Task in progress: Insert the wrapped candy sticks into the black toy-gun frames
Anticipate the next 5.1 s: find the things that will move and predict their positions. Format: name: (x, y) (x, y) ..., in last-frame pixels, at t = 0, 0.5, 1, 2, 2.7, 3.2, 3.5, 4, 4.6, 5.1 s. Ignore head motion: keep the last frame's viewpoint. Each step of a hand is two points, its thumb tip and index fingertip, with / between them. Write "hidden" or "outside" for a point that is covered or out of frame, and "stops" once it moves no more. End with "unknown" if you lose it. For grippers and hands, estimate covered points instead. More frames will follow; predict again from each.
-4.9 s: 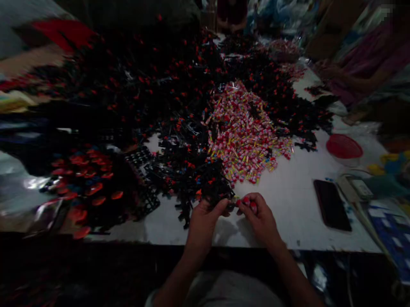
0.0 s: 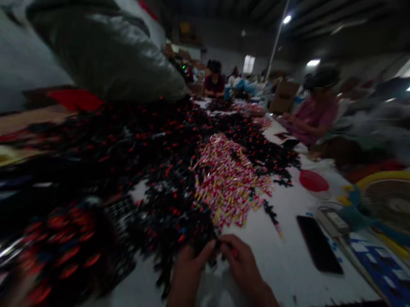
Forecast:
black toy gun frame: hidden (202, 245) (202, 248) (264, 232) stops
black toy gun frame: hidden hidden hidden (205, 254) (207, 256) (209, 256) (209, 255) (205, 254) (211, 262) (256, 211)
wrapped candy stick: (227, 247) (221, 245) (220, 250) (286, 246) stops
wrapped candy stick: hidden hidden hidden (224, 248) (236, 262) (229, 256) (228, 255) (220, 255) (227, 265) hidden
right hand: (221, 250)/(214, 245) (224, 249)/(219, 239) (220, 252)/(213, 247) (218, 244)/(221, 243) (227, 264)/(225, 257) (230, 263)/(223, 253) (229, 262)/(219, 248) (224, 267)/(214, 248) (219, 269)/(224, 240) (247, 232)/(250, 219)

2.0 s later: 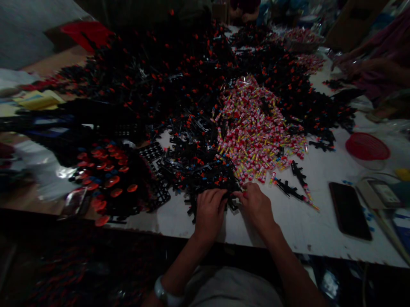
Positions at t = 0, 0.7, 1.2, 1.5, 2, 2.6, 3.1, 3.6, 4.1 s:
black toy gun frame: (225, 196) (228, 198) (231, 199) (230, 198) (227, 197) (231, 203) (284, 168) hidden hidden
wrapped candy stick: (243, 194) (256, 208) (249, 202) (248, 201) (241, 199) (246, 208) hidden hidden hidden
left hand: (225, 200)/(227, 192) (238, 196)/(239, 194) (240, 199)/(237, 196) (240, 198)/(238, 196) (234, 196)/(231, 195) (237, 198)/(234, 193) (234, 194)/(235, 186) (232, 189)/(233, 183) (234, 193)/(236, 186)
right hand: (238, 191)/(241, 190) (247, 208)/(246, 202) (250, 208)/(243, 199) (249, 207)/(240, 194) (244, 209)/(235, 193) (239, 210)/(244, 189) (270, 185)/(275, 175) (246, 180)/(245, 179) (239, 183)/(239, 179)

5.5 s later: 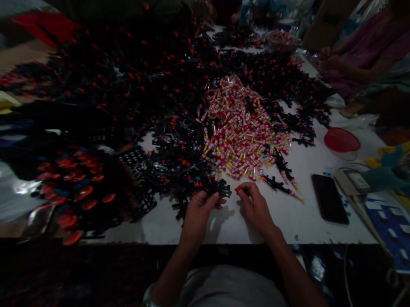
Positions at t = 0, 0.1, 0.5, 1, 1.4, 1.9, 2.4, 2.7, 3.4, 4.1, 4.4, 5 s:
black toy gun frame: (216, 189) (216, 190) (214, 195) (214, 197) (225, 199) (272, 163) (272, 163) (272, 163) (272, 163) (272, 163) (272, 163) hidden
black toy gun frame: hidden hidden hidden hidden hidden (218, 188) (218, 189) (218, 189) (208, 195) (209, 196) (216, 201) (271, 165)
wrapped candy stick: (240, 191) (235, 196) (233, 196) (231, 201) (240, 202) hidden hidden hidden hidden hidden hidden hidden
wrapped candy stick: hidden hidden hidden hidden hidden (233, 179) (231, 183) (229, 187) (226, 196) (223, 200) (232, 205) hidden
left hand: (220, 193)/(221, 193) (222, 194)/(223, 193) (223, 195)/(223, 195) (221, 196)/(223, 194) (228, 198)/(230, 196) (216, 195)/(216, 182) (215, 194)/(215, 182) (214, 194)/(214, 183) (216, 193)/(217, 196) (213, 195)/(214, 200) (218, 196)/(218, 202) (203, 176)/(199, 169)
right hand: (241, 193)/(239, 190) (237, 197)/(235, 192) (236, 198)/(234, 195) (231, 206)/(229, 196) (244, 203)/(244, 187) (236, 181)/(235, 179) (229, 186)/(229, 182) (229, 193)/(228, 191) (229, 199)/(228, 195) (225, 200)/(221, 202) (225, 209)/(230, 189) (259, 178)/(255, 170)

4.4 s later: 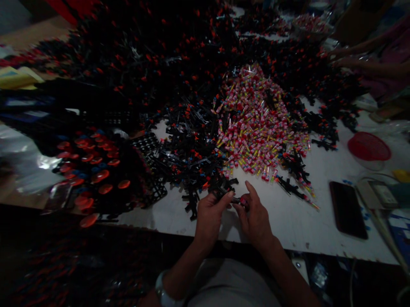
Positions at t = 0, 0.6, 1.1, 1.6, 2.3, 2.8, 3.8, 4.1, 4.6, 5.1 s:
black toy gun frame: (227, 197) (289, 166) hidden hidden hidden hidden hidden hidden hidden hidden
black toy gun frame: hidden (206, 167) (207, 168) (207, 165) (223, 185) (222, 188) (223, 190) (285, 168) hidden hidden
wrapped candy stick: hidden hidden (244, 167) (233, 174) (243, 192) (240, 193) (235, 199) (269, 179) hidden hidden
left hand: (231, 193)/(230, 198) (215, 170)/(211, 162) (217, 173)/(213, 164) (216, 164)/(206, 160) (231, 191)/(227, 185) (233, 193)/(231, 191) (234, 194)/(232, 194) (223, 190)/(223, 189) (227, 192)/(228, 195) (229, 196)/(239, 186)
right hand: (236, 207)/(243, 186) (274, 178)/(270, 170) (242, 167)/(240, 160) (232, 179)/(228, 174) (235, 195)/(233, 193) (242, 198)/(236, 193) (239, 203)/(231, 193) (261, 186)/(266, 177) (242, 185)/(245, 180) (277, 174)/(274, 168)

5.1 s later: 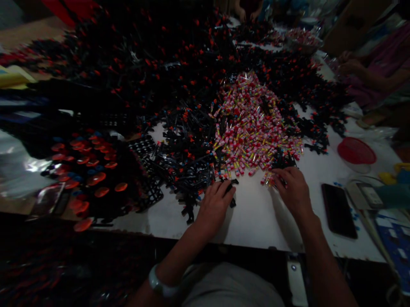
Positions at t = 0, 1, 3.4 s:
left hand: (226, 199)/(236, 189) (226, 200)/(233, 191) (215, 211)/(225, 207)
right hand: (272, 177)/(269, 171) (250, 173)/(242, 167) (258, 166)/(253, 157)

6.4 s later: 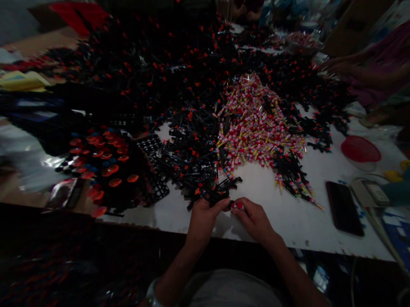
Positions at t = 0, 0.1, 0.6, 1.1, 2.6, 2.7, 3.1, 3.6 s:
black toy gun frame: (218, 202) (221, 202) (224, 201) (226, 196) hidden hidden hidden (259, 177)
wrapped candy stick: (238, 206) (238, 205) (244, 179) (248, 206) hidden hidden hidden hidden
left hand: (229, 199)/(226, 201) (230, 198)/(228, 202) (234, 198)/(233, 199) (239, 196)/(238, 194) unknown
right hand: (233, 211)/(230, 211) (232, 211)/(230, 212) (246, 182)/(242, 173) (243, 210)/(244, 203) unknown

